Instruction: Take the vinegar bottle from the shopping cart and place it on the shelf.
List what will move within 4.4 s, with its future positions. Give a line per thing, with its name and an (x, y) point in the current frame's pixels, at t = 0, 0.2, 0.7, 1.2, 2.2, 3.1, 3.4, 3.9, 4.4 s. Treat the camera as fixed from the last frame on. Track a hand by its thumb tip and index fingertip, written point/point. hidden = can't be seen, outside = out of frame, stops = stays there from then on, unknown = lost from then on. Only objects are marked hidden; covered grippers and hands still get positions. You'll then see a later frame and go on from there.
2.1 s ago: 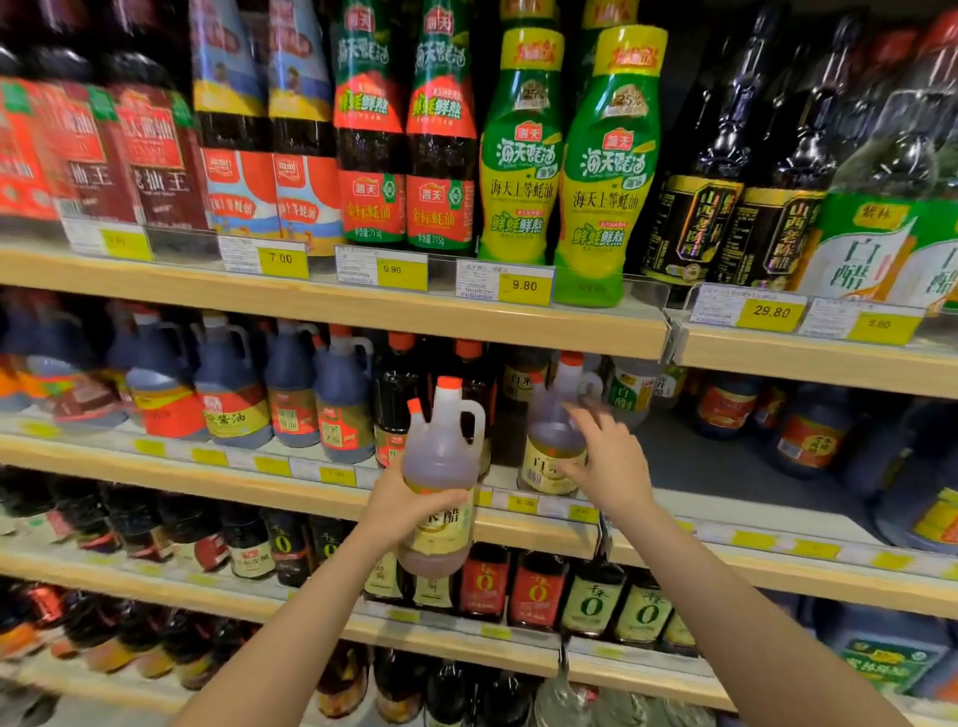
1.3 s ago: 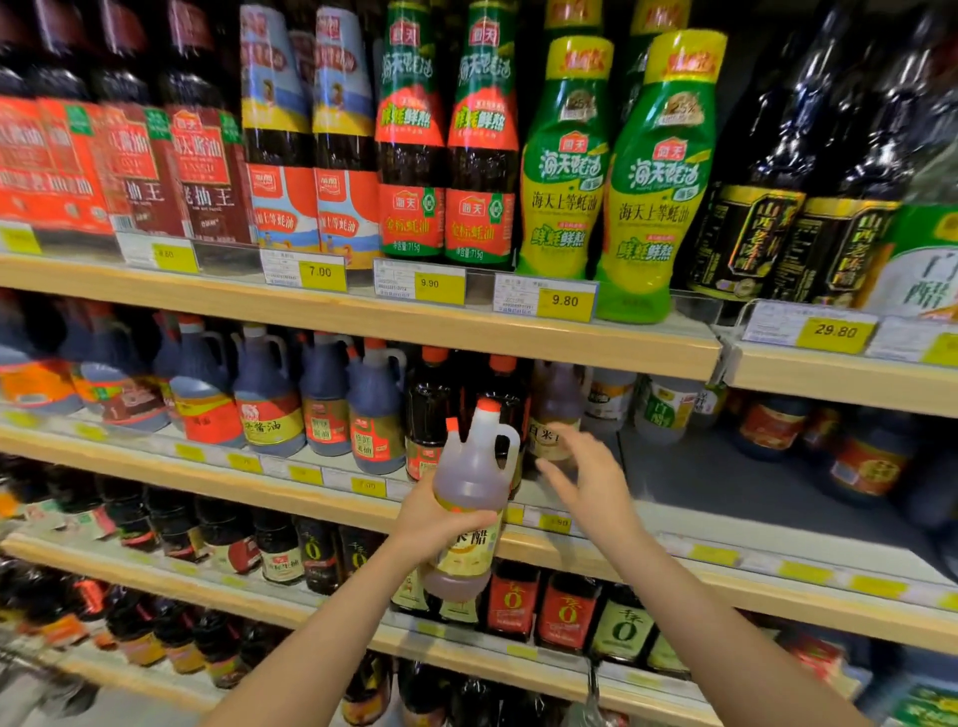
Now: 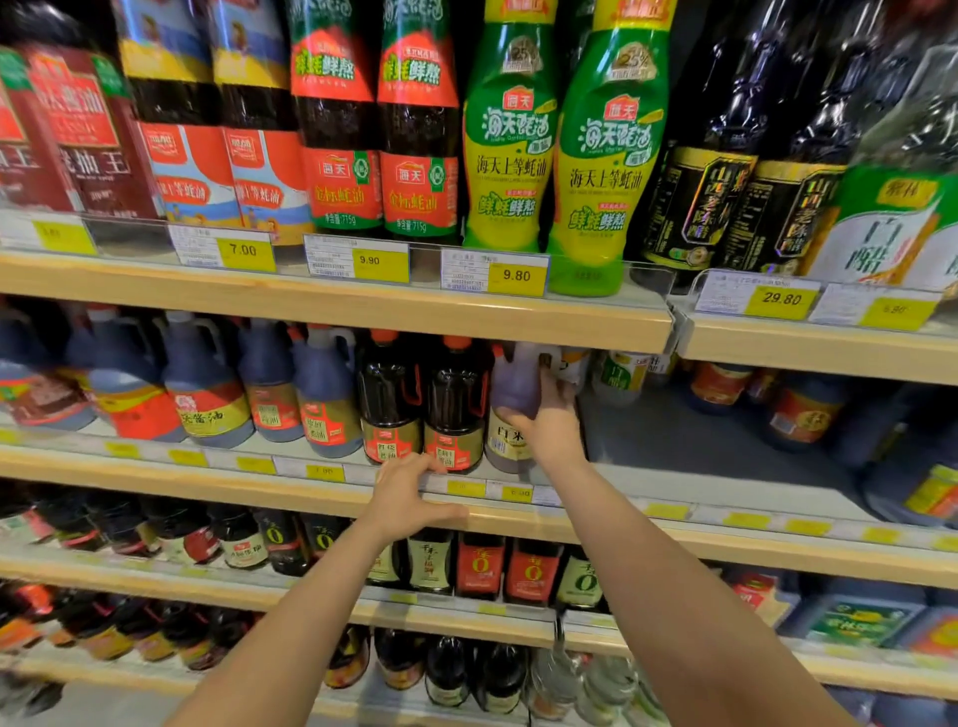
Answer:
left hand: (468, 506)/(446, 470) (469, 504)/(445, 468) (398, 503)/(391, 496) outside outside outside outside outside outside
right hand: (499, 407)/(537, 367) (497, 406)/(539, 365) (496, 475)/(499, 450) outside outside outside outside outside outside

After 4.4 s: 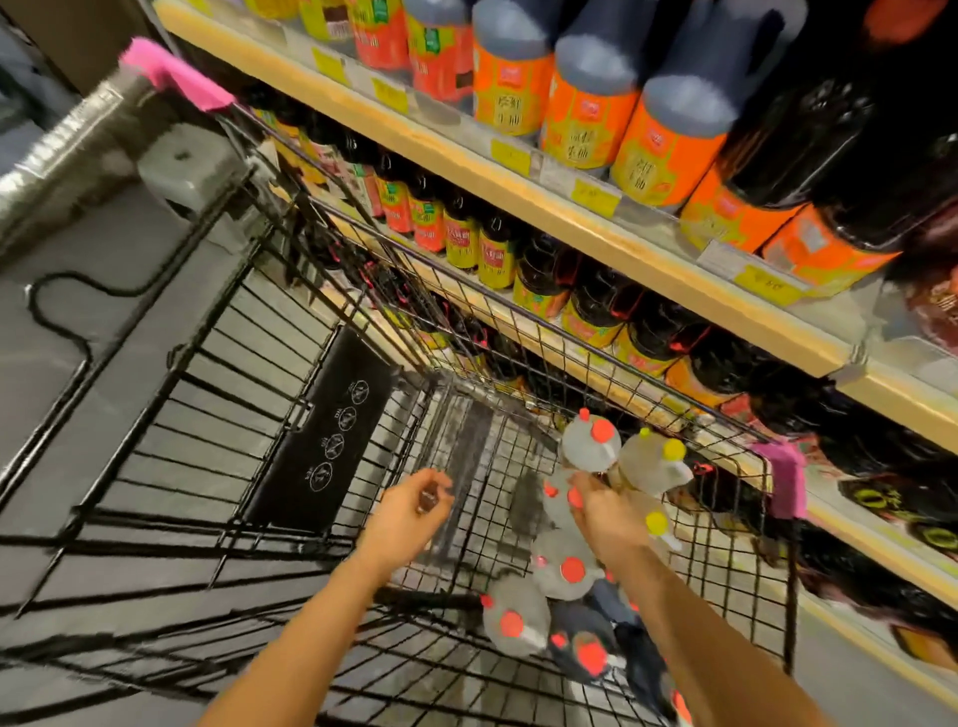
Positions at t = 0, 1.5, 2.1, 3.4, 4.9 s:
white vinegar jug with orange label: (566, 499) (457, 459) (692, 632) outside hidden
white vinegar jug with orange label: (590, 444) (595, 449) outside outside hidden
left hand: (449, 497)/(455, 490) (482, 490)/(464, 424) outside/(711, 570) outside unknown
right hand: (583, 500)/(576, 474) (633, 439)/(630, 434) outside unknown

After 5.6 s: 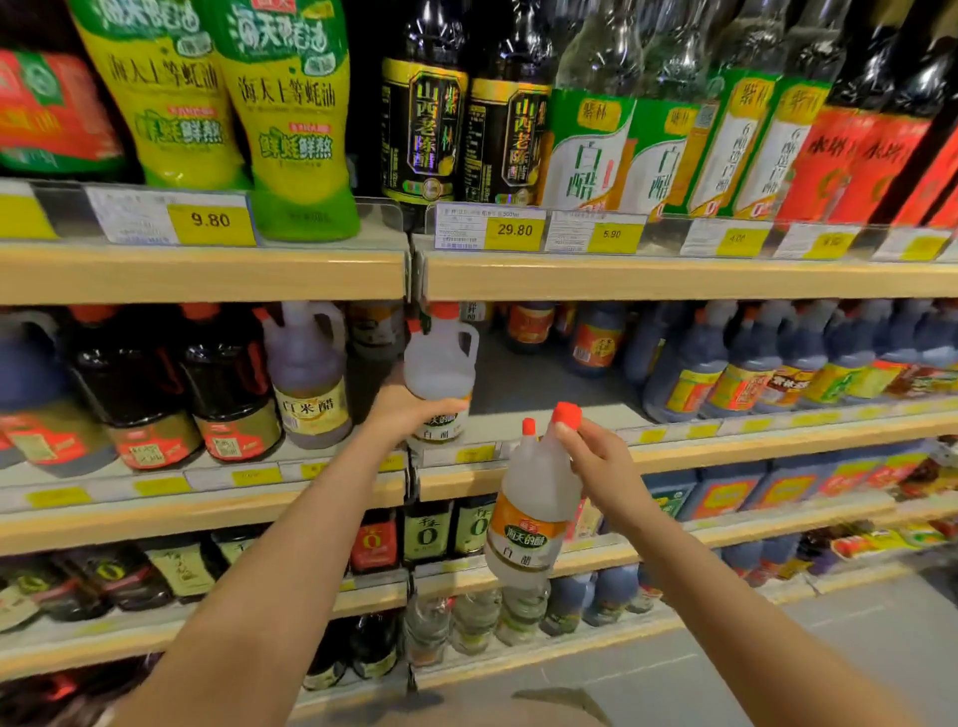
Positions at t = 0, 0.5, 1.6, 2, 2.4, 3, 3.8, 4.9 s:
white vinegar jug with orange label: (439, 379) (444, 380) (436, 374) (384, 348) (372, 335) (372, 335) hidden hidden
white vinegar jug with orange label: (534, 504) (509, 497) (287, 481) (274, 473) (287, 483) (385, 412) (377, 382) hidden
left hand: (466, 402)/(438, 380) (441, 453)/(378, 392) (325, 485)/(293, 430) (302, 468)/(274, 427) (326, 480)/(289, 437) (408, 477)/(368, 381) (343, 506)/(307, 445) outside
right hand: (557, 420)/(549, 446) (516, 408)/(503, 426) (420, 413)/(455, 375) (374, 372)/(404, 307) (357, 418)/(364, 372) (356, 431)/(400, 390) (352, 384)/(395, 398) outside

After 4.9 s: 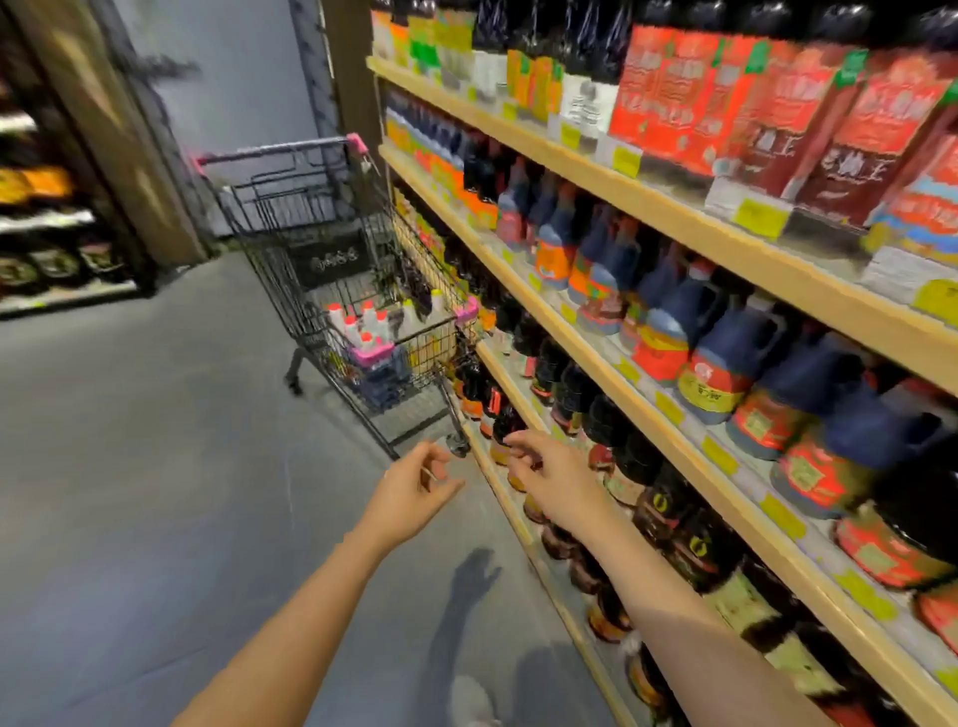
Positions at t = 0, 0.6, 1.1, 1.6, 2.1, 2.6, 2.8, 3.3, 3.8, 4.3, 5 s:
white vinegar jug with green label: (370, 319) (370, 319) (370, 319) (370, 319) (365, 316) (363, 309) (350, 266) (244, 220) (234, 264) (249, 289) (262, 256)
white vinegar jug with green label: (337, 327) (337, 327) (337, 327) (337, 327) (337, 327) (337, 327) (337, 327) (337, 327) (337, 327) (337, 322) (313, 273)
left hand: (459, 480)/(449, 466) (338, 371)/(333, 360) (241, 328)/(238, 316) (273, 287)/(274, 280) (305, 272)/(300, 280) (304, 276)/(298, 279) (307, 265)/(305, 263) (255, 232)/(265, 220) (239, 259)/(238, 263) (257, 289)/(249, 283) (256, 257)/(278, 262)
right hand: (510, 457)/(500, 440) (356, 346)/(354, 338) (298, 316)/(302, 312) (343, 295)/(348, 294) (364, 312)/(374, 311) (367, 305)/(372, 303) (353, 260)/(359, 259) (250, 186)/(256, 197) (308, 273)/(320, 275) (333, 304)/(342, 305) (328, 238)/(332, 235)

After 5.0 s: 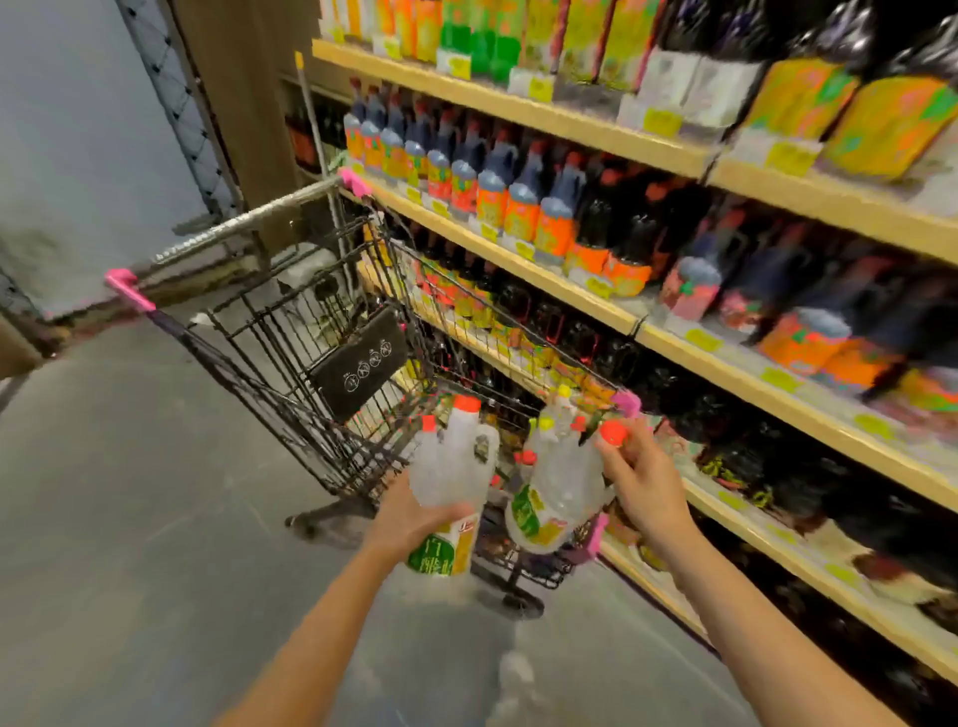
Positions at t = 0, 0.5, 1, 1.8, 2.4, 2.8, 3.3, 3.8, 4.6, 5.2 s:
white vinegar jug with green label: (449, 489) (750, 702) outside outside outside hidden hidden outside outside outside
white vinegar jug with green label: (557, 492) outside outside outside hidden hidden outside outside hidden outside
left hand: (469, 511)/(453, 476) outside/(746, 646) outside outside outside unknown
right hand: (595, 437)/(596, 428) outside outside outside unknown

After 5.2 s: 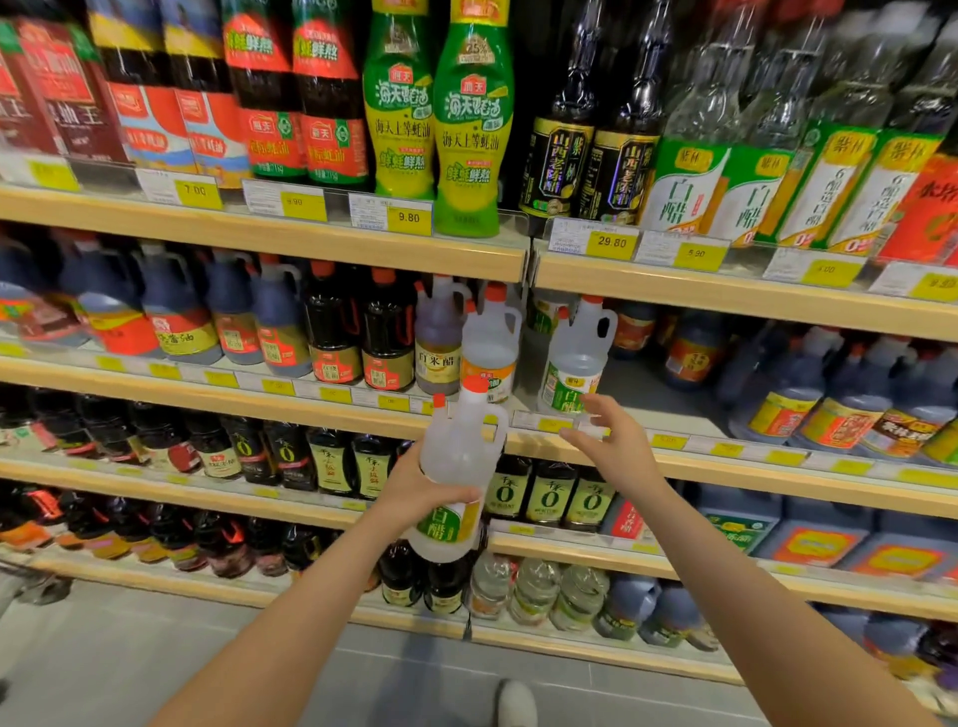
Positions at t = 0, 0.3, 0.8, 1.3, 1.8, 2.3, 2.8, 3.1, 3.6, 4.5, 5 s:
white vinegar jug with green label: (576, 360) (574, 358) (553, 335) (581, 314) (581, 314) hidden hidden hidden hidden hidden hidden
white vinegar jug with green label: (454, 474) (464, 428) (454, 418) (492, 418) (568, 364) (544, 350) (548, 345) (548, 345) hidden hidden hidden
left hand: (482, 493)/(457, 441) (489, 441)/(466, 403) (480, 422)/(457, 395) (508, 441)/(498, 404) (514, 417)/(487, 375) (495, 439)/(467, 393) (381, 425)/(368, 410) (184, 560)/(166, 546) outside outside outside
right hand: (559, 427)/(576, 395) (559, 392)/(591, 351) (533, 353)/(572, 313) (495, 417)/(516, 374) (543, 375)/(580, 342) (527, 346)/(555, 325) (488, 388)/(492, 360) (306, 490)/(298, 471) outside outside outside

